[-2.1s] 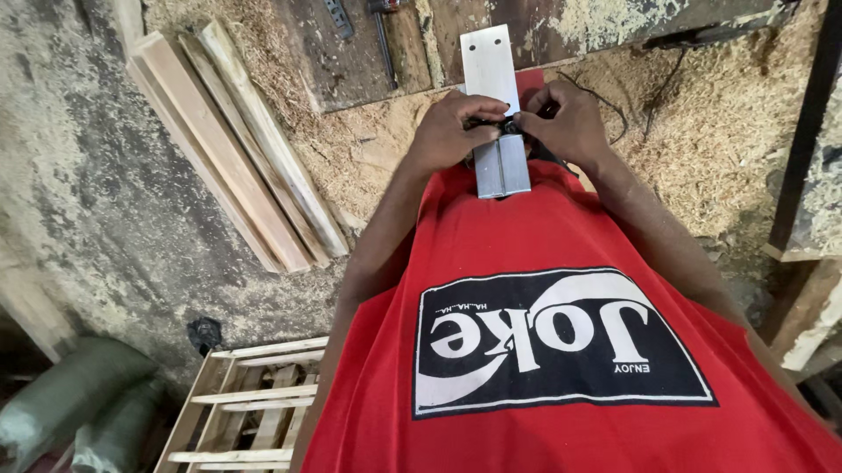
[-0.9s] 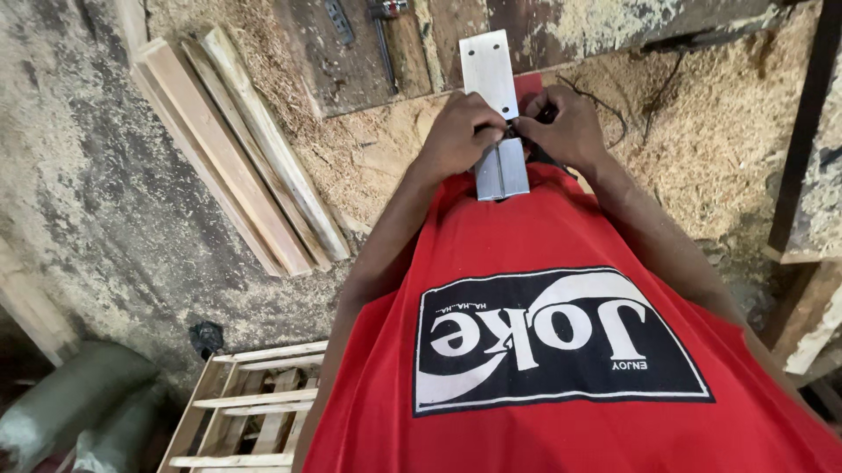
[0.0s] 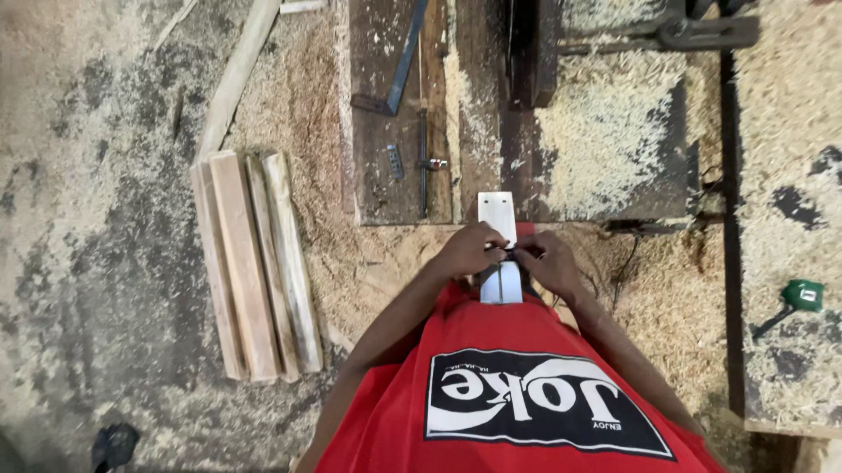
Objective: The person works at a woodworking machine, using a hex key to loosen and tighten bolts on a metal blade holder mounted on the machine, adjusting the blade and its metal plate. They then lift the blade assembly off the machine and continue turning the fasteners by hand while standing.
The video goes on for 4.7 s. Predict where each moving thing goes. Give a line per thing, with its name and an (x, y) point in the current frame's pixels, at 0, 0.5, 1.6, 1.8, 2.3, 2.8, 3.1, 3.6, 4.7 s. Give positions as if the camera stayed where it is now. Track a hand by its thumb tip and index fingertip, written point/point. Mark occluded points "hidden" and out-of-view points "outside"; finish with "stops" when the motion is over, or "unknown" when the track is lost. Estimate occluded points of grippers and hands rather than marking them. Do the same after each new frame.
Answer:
left hand: (504, 256)/(503, 247) (498, 254)/(503, 247) (495, 253)/(501, 247) (493, 253)/(486, 242) (496, 255)/(488, 243) (499, 259)/(498, 248) (493, 257)/(488, 248) (494, 255)/(491, 248) (490, 256)/(483, 246)

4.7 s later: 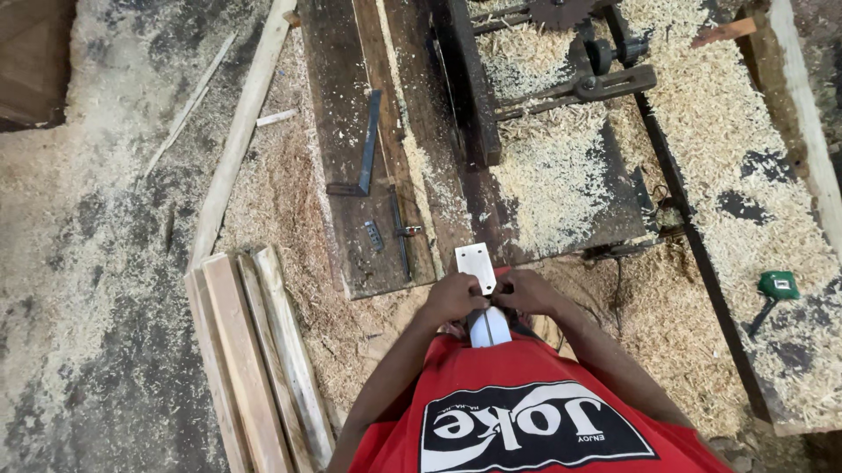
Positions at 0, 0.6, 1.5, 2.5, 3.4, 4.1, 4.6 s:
left hand: (481, 306)/(473, 298) (481, 304)/(479, 295) (478, 307)/(484, 300) (480, 308)/(484, 300) (479, 306)/(476, 299) (490, 304)/(502, 295) (471, 307)/(475, 303)

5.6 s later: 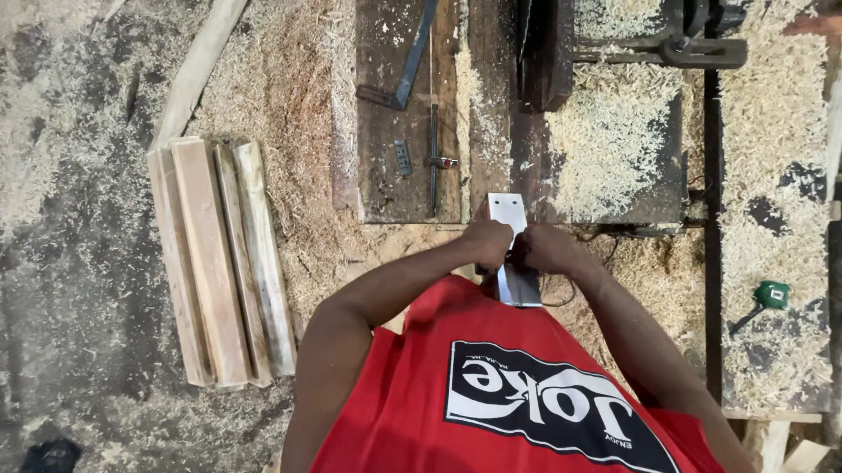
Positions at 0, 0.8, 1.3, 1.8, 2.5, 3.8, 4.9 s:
left hand: (490, 259)/(493, 251) (489, 268)/(492, 262) (486, 279)/(496, 265) (508, 270)/(510, 263) (506, 267)/(521, 261) (503, 267)/(505, 259) (482, 249)/(487, 240)
right hand: (520, 258)/(522, 254) (512, 267)/(516, 261) (515, 267)/(522, 268) (531, 272)/(531, 269) (513, 263)/(510, 266) (517, 272)/(525, 274) (526, 278)/(553, 253)

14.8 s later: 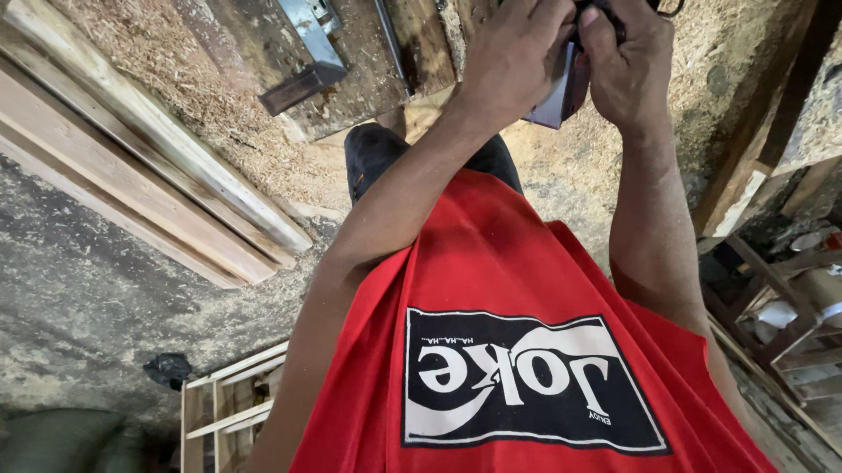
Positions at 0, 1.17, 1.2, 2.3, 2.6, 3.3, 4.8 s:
red electric hand planer with silver sole: (568, 39) (560, 27) (558, 26) (561, 26) (562, 26) (558, 25) (554, 25)
left hand: (572, 29)/(569, 5) (513, 2)/outside (513, 1)/outside (587, 44)/(512, 34) (584, 46)/(513, 31) (585, 50)/(513, 32) (579, 48)/(506, 28)
right hand: (600, 15)/(586, 15) (607, 10)/outside (607, 11)/outside (630, 16)/outside (624, 13)/outside (609, 13)/outside (602, 8)/outside

